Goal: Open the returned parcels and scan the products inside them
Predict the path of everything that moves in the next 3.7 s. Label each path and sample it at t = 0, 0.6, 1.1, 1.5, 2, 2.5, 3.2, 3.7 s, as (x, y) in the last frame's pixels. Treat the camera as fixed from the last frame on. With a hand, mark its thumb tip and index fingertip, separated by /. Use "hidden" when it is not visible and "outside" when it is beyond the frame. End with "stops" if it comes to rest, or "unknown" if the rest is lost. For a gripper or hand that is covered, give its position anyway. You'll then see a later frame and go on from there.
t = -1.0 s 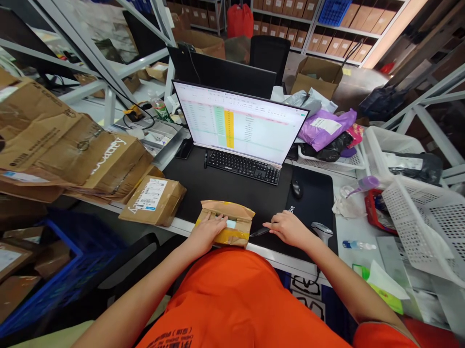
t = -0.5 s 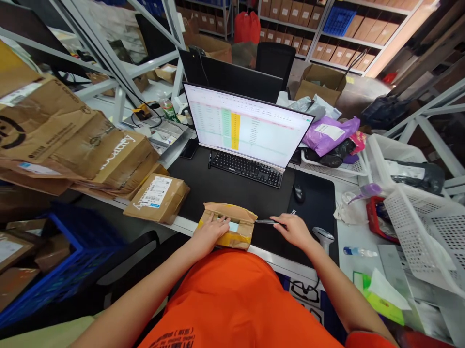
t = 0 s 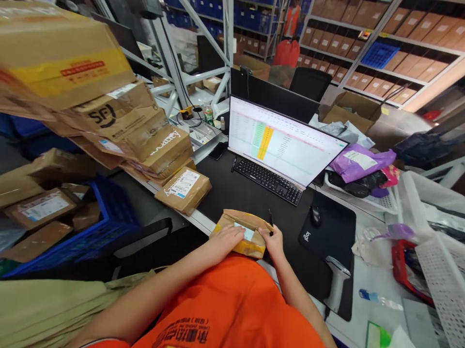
cardboard parcel with yellow tape: (243, 233) (249, 226) (232, 223) (237, 226) (236, 245) (237, 244) (233, 239) (231, 234)
slim black knife: (270, 219) (275, 235) (289, 224) (269, 221) (272, 238) (272, 246) (287, 227) (285, 232)
pale blue-white product box: (246, 233) (243, 225) (231, 224) (237, 224) (236, 245) (236, 247) (233, 243) (231, 238)
left hand: (236, 241)/(243, 240) (234, 224)/(235, 227) (232, 220)/(242, 220) (237, 216)/(237, 204) (242, 234)/(247, 226) (245, 237)/(249, 229) (241, 219)/(235, 227) (234, 219)/(237, 208)
right hand: (258, 227)/(260, 225) (257, 241)/(259, 241) (283, 228)/(275, 226) (269, 223)/(264, 219) (285, 237)/(275, 226) (283, 245)/(273, 237) (290, 234)/(287, 227) (252, 233)/(258, 229)

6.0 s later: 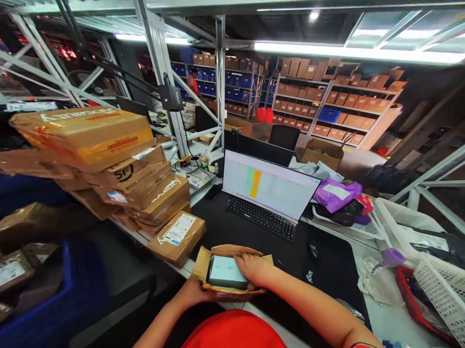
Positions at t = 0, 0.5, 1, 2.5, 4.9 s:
cardboard parcel with yellow tape: (228, 275) (238, 273) (227, 259) (130, 286) (130, 286)
pale blue-white product box: (228, 272) (285, 231) (299, 241) (235, 251) hidden
grey handheld barcode scanner: (354, 313) (354, 313) (354, 313) (322, 285) hidden
left hand: (220, 297)/(221, 274) (221, 286)/(224, 265) (212, 262)/(197, 257) (222, 238)/(217, 231) unknown
right hand: (246, 277)/(234, 259) (300, 256)/(303, 236) (322, 259)/(317, 249) (312, 292)/(313, 289) unknown

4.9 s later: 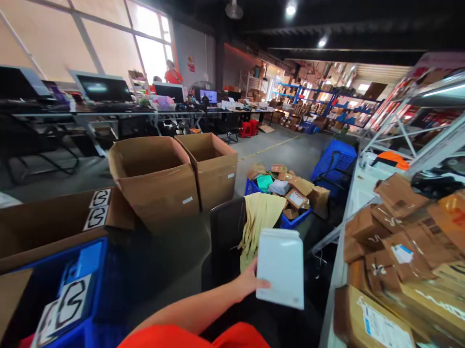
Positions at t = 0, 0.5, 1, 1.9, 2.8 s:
cardboard parcel with yellow tape: (374, 323) (374, 323) outside outside outside

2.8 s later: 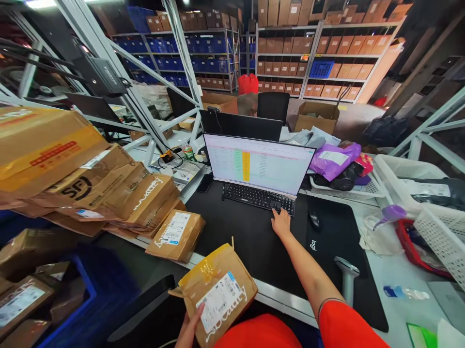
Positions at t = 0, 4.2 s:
left hand: (204, 299)/(200, 296) outside
right hand: (273, 219)/(273, 209) outside

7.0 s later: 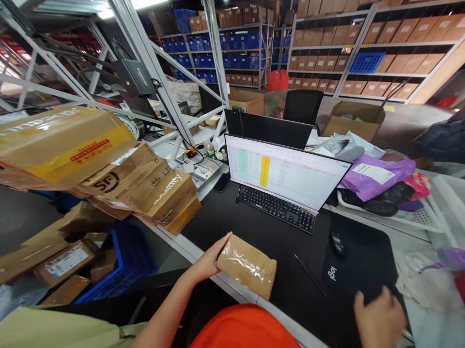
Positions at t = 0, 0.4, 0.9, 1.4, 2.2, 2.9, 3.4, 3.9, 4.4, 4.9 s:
small brown taped parcel: (246, 265) (242, 253) (241, 252) (240, 251) (242, 253) (237, 262) (235, 263) (232, 258) (238, 258) (236, 260)
slim black knife: (310, 275) (310, 275) (310, 275) (310, 275) (306, 268) (227, 250) (229, 247) (232, 257) (241, 243) (249, 231)
left hand: (229, 268)/(231, 234) (228, 277)/(239, 245) (248, 277)/(250, 250) (251, 275)/(249, 250) (239, 270)/(239, 257) (239, 276)/(236, 264) (239, 277)/(236, 264) (237, 278)/(235, 266) (235, 274)/(233, 258) (224, 260)/(231, 259)

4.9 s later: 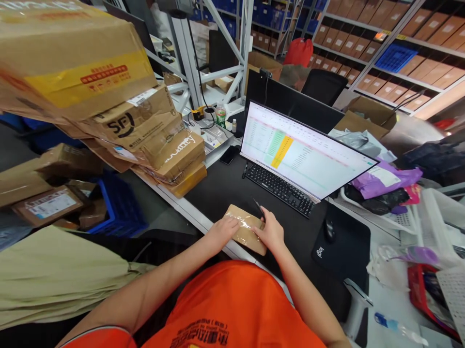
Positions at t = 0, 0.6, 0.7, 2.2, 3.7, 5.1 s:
small brown taped parcel: (246, 229) (247, 233) (246, 228) (242, 245) (243, 236) (256, 222)
slim black knife: (259, 206) (258, 206) (261, 205) (275, 250) (303, 242) (279, 253)
left hand: (234, 228)/(240, 227) (234, 239)/(234, 233) (238, 235)/(231, 237) (250, 240)/(252, 229) (246, 218)/(247, 216) (251, 214)/(241, 195)
right hand: (256, 226)/(262, 207) (253, 231)/(259, 214) (254, 227)/(261, 211) (289, 258)/(282, 248) (309, 252)/(304, 241) (287, 264)/(284, 253)

